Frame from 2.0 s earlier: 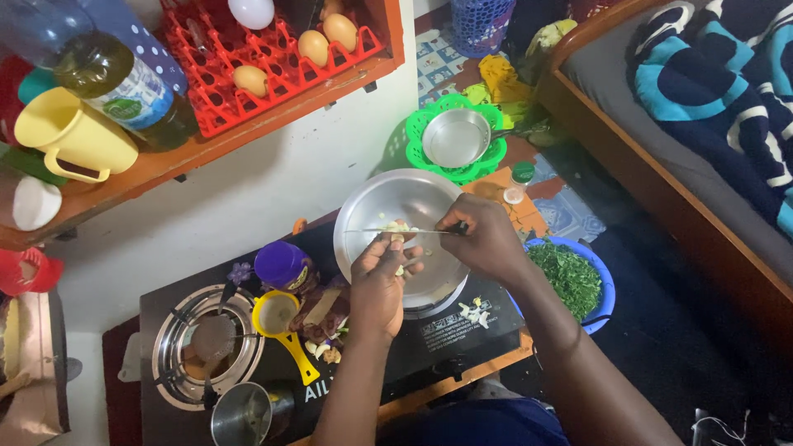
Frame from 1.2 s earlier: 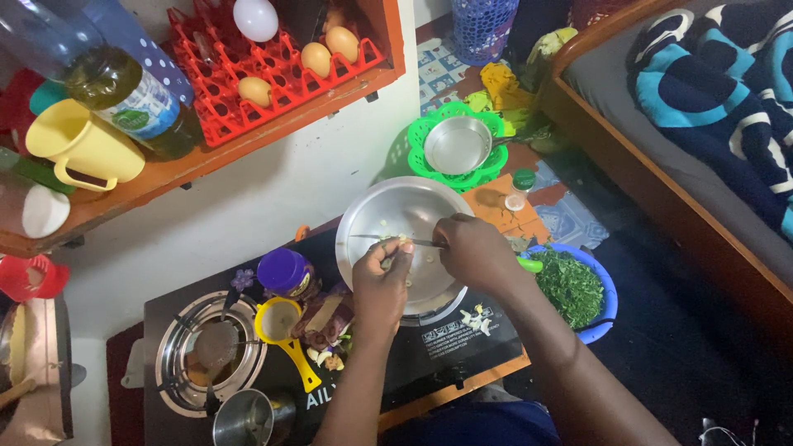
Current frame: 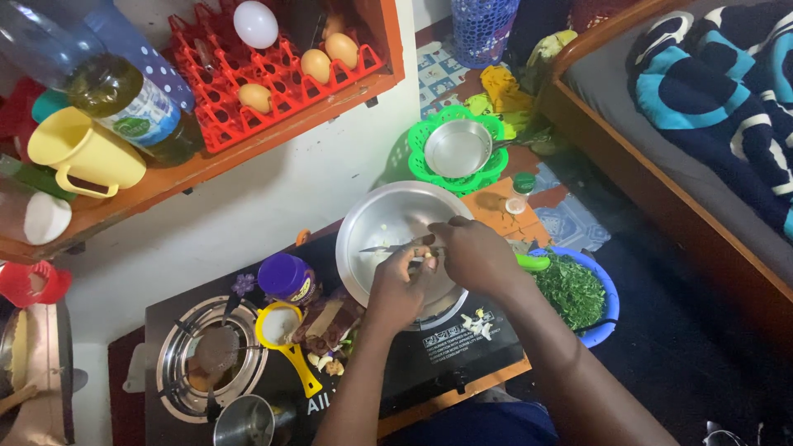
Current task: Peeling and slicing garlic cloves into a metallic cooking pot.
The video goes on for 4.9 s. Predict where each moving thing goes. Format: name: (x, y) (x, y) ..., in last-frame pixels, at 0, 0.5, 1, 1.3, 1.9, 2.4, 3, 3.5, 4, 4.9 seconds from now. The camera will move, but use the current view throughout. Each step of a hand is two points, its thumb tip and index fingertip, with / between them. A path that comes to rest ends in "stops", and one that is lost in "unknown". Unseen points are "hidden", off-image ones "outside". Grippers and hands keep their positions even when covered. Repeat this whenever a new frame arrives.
green-handled kitchen knife: (436, 248) (446, 247) (453, 232) (438, 234) (401, 243) (401, 242) (404, 243) (403, 244) (410, 238) (413, 240)
garlic clove: (418, 258) (393, 254) (378, 250) (394, 247) (395, 248) (396, 247) (396, 246) (393, 244) stops
left hand: (432, 260)/(428, 251) (406, 252)/(401, 243) (388, 243)/(394, 238) (401, 247)/(399, 235) (393, 245)/(403, 235) (393, 244)/(402, 235) (392, 247)/(401, 236) (388, 244)/(398, 234) (388, 244)/(399, 232) (381, 246)/(393, 233)
right hand: (455, 253)/(433, 228) (463, 248)/(439, 223) (468, 239)/(460, 223) (445, 243)/(449, 231) (417, 255)/(418, 240) (417, 256)/(417, 243) (421, 254)/(421, 242) (414, 256)/(418, 244) (428, 251)/(428, 237) (431, 248)/(432, 238)

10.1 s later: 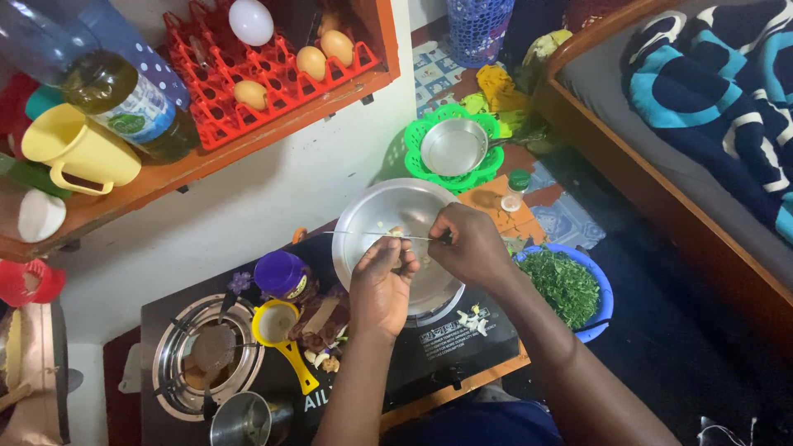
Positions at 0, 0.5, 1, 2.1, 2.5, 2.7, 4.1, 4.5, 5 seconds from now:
green-handled kitchen knife: (420, 238) (419, 239) (419, 240) (435, 248) (450, 240) (443, 236) (441, 228) (439, 253) (412, 286)
left hand: (392, 243)/(399, 231) (391, 245)/(397, 231) (388, 247)/(393, 233) (414, 241)/(406, 234) (423, 260)/(423, 247) (420, 247)/(415, 242) (347, 233)/(400, 218) (412, 261)/(382, 238) (395, 284)/(393, 272)
right hand: (435, 246)/(439, 236) (434, 248)/(438, 237) (433, 248)/(437, 238) (452, 248)/(441, 239) (447, 242)/(439, 231) (452, 232)/(445, 222) (453, 236)/(454, 235) (450, 260)/(449, 254) (420, 296)/(419, 285)

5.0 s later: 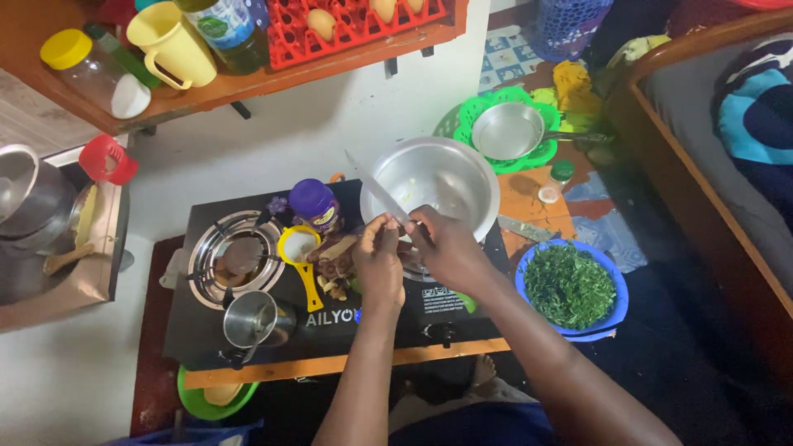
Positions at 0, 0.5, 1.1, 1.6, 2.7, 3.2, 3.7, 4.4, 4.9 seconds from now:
green-handled kitchen knife: (403, 219) (361, 254) (356, 254) (357, 253) (369, 248) (422, 230) (476, 225) (503, 231) (493, 241)
garlic clove: hidden hidden hidden hidden hidden (407, 245) (450, 242) (478, 252) (470, 250)
left hand: (392, 224)/(394, 215) (357, 252)/(365, 251) (358, 267)/(357, 264) (369, 266)/(357, 262) (364, 265)/(347, 258) (404, 262)/(411, 241) (446, 248)/(451, 236) (479, 261)/(474, 246) (462, 252)/(464, 246)
right hand: (407, 228)/(410, 222) (360, 268)/(368, 261) (361, 271)/(367, 261) (363, 270)/(364, 256) (370, 266)/(375, 256) (409, 252)/(419, 252) (461, 246)/(462, 238) (490, 249)/(489, 248) (472, 259)/(474, 249)

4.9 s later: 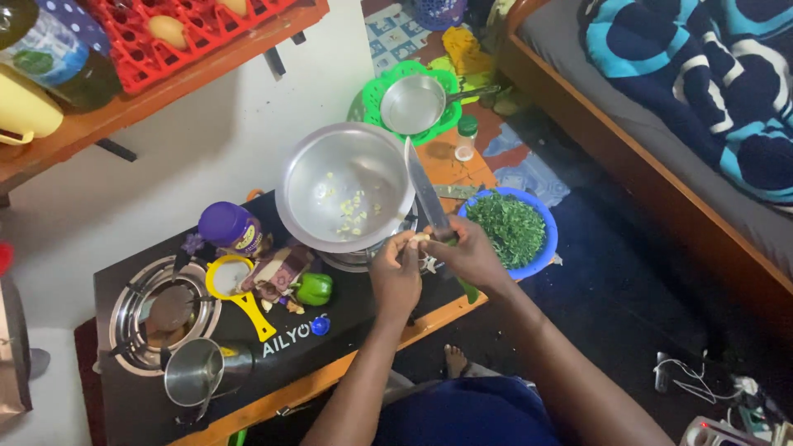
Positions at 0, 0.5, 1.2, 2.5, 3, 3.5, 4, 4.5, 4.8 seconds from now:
left hand: (413, 242)/(414, 235) (417, 246)/(420, 240) (424, 248)/(420, 249) (427, 244)/(418, 248) (422, 247)/(416, 253) (418, 246)/(420, 245) (426, 244)/(419, 246) (427, 251)/(423, 261) (423, 253)/(426, 261)
right hand: (424, 247)/(424, 236) (422, 246)/(430, 236) (430, 246)/(442, 239) (430, 241)/(432, 235) (426, 245)/(427, 240) (430, 239)/(429, 235) (433, 239)/(433, 233) (432, 246)/(433, 242) (434, 245)/(432, 249)

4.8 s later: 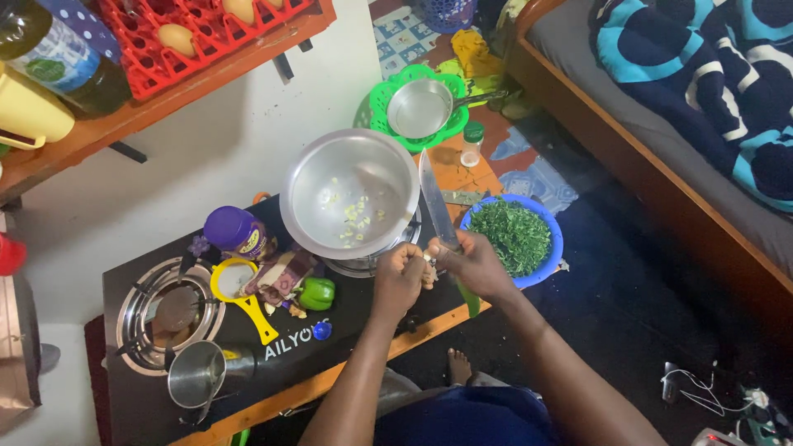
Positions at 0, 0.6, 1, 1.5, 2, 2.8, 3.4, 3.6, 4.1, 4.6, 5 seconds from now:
left hand: (421, 258)/(424, 266) (423, 255)/(425, 261) (426, 254)/(427, 254) (419, 253)/(420, 261) (421, 254)/(423, 258) (426, 247)/(427, 249) (422, 247)/(420, 248) (422, 247)/(421, 252) (419, 246)/(420, 251) (432, 248)/(428, 240) (423, 250)/(425, 248)
right hand: (432, 250)/(431, 253) (434, 242)/(436, 251) (436, 242)/(436, 247) (431, 243)/(430, 248) (434, 241)/(434, 248) (441, 243)/(442, 246) (432, 249)/(434, 246) (434, 246)/(435, 253) (444, 238)/(437, 246) stops

